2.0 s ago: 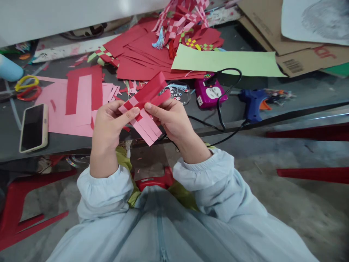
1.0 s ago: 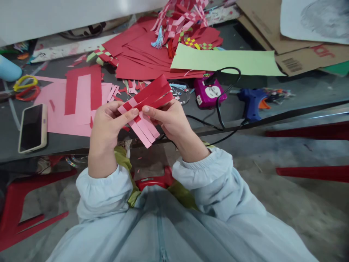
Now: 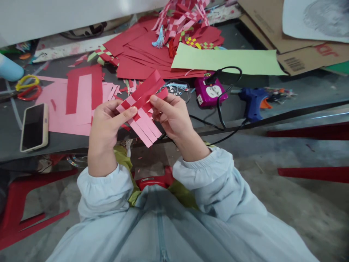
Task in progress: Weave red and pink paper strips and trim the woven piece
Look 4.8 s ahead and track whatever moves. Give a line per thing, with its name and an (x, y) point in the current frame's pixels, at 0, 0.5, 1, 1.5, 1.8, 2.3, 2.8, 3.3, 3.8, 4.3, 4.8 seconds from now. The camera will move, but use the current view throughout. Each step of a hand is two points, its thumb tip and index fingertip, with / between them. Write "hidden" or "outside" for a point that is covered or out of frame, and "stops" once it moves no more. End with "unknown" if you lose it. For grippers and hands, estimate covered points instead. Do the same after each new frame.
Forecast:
right hand: (149, 96)/(151, 104) (159, 86)/(159, 104) (148, 100)/(153, 108) (164, 84)/(164, 99) (146, 108)/(147, 108) (159, 91)/(162, 103) (146, 108)/(149, 109) (155, 96)/(157, 107) (157, 93)/(160, 104) (152, 100)/(154, 108) (158, 92)/(157, 102)

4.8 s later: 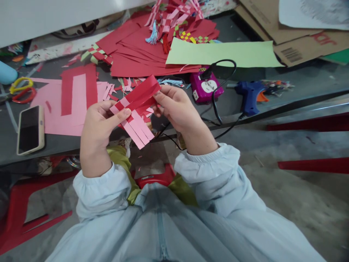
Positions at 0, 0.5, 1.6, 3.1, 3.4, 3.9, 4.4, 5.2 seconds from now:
red and pink woven paper piece: (134, 109) (132, 108) (123, 103) (144, 113) (143, 111) (132, 96) (138, 99) (127, 97)
left hand: (132, 113)/(127, 112) (130, 110)/(124, 110) (123, 105)/(116, 109) (138, 111)/(135, 115) (135, 103)/(135, 115) (124, 103)/(125, 101) (125, 107)/(130, 100) (130, 107)/(125, 116)
right hand: (150, 90)/(151, 100) (165, 74)/(165, 89) (135, 155)/(144, 151) (137, 112)/(140, 110) (142, 103)/(146, 106) (138, 113)/(141, 106) (147, 100)/(155, 94) (153, 94)/(159, 92)

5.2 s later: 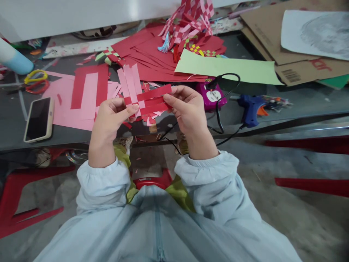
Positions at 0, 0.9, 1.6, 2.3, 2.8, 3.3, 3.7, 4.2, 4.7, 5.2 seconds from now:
red and pink woven paper piece: (139, 96) (136, 91) (126, 86) (122, 84) (147, 95) (135, 90) (128, 89) (133, 89) (131, 86) (126, 94)
left hand: (140, 106)/(134, 113) (141, 103)/(132, 110) (131, 98)/(124, 104) (128, 94)/(123, 102) (149, 103)/(136, 116) (141, 99)/(131, 111) (135, 97)/(126, 109) (139, 97)/(126, 111) (139, 95)/(127, 107) (128, 103)/(120, 112)
right hand: (163, 96)/(168, 95) (160, 95)/(162, 105) (161, 102)/(161, 107) (154, 154)/(160, 154) (147, 112)/(149, 118) (154, 108)/(154, 113) (147, 150)/(163, 154) (153, 149)/(157, 152) (151, 141)/(157, 145) (141, 124)/(151, 132)

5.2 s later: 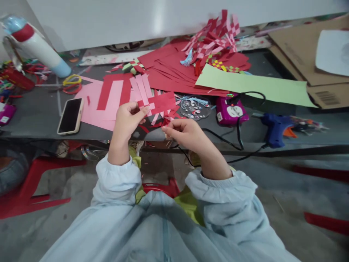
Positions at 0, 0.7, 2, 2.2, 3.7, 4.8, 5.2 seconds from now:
red and pink woven paper piece: (149, 100) (101, 106) (64, 117) (62, 116) (80, 63) (107, 57) (121, 65)
scissors with red and yellow handles: (64, 85) (64, 85) (67, 94) (66, 91) (140, 98) (143, 106) (141, 107)
left hand: (150, 108)/(141, 116) (105, 113)/(99, 124) (66, 124)/(72, 127) (65, 122)/(73, 126) (87, 65)/(91, 78) (114, 67)/(114, 75) (123, 71)/(120, 79)
right hand: (160, 129)/(168, 138) (121, 117)/(131, 123) (79, 88)/(79, 90) (79, 83)/(79, 86) (140, 123)/(142, 115) (155, 131)/(144, 127) (150, 131)/(141, 126)

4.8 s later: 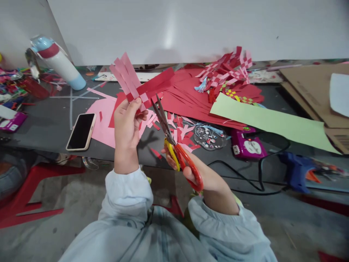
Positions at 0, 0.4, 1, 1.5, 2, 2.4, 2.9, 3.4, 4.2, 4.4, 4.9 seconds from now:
red and pink woven paper piece: (136, 87) (149, 97) (151, 101) stops
left hand: (141, 97)/(140, 103) (151, 103)/(146, 108) (160, 108)/(155, 115) (162, 110)/(158, 116) stops
right hand: (184, 172)/(164, 158) (175, 169)/(161, 155) (174, 162)/(161, 149) (172, 163)/(160, 151) (173, 163)/(161, 150) (173, 159)/(160, 151) (172, 154)/(163, 152) stops

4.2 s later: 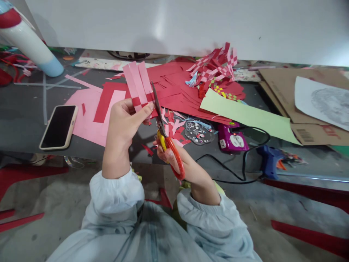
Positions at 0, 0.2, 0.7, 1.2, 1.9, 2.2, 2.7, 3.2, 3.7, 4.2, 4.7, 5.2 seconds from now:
red and pink woven paper piece: (143, 92) (143, 92) (143, 92) (137, 88) (138, 83) (160, 104) (172, 115) (166, 120) (144, 91) (127, 79) (126, 75) (152, 83)
scissors with red and yellow handles: (164, 135) (164, 135) (164, 134) (162, 135) (181, 126) (193, 122) (209, 115) (204, 115) (198, 118) (175, 137) (167, 138) (171, 134)
left hand: (155, 104)/(151, 110) (154, 104)/(151, 111) (155, 104)/(151, 111) (153, 99)/(148, 104) (140, 97)/(138, 109) (150, 104)/(163, 94) (157, 109)/(176, 93) (170, 125)/(163, 124) (150, 101)/(142, 104) (140, 90)/(132, 93) (138, 89)/(132, 95) (159, 96)/(152, 102)
right hand: (164, 150)/(153, 148) (164, 151)/(153, 147) (165, 151)/(153, 149) (165, 156)/(152, 147) (179, 132)/(165, 133) (188, 129)/(179, 136) (182, 136)/(184, 122) (176, 139)/(182, 127) (184, 136)/(179, 128) (184, 164)/(163, 151) (177, 164)/(160, 153) (176, 159)/(158, 144)

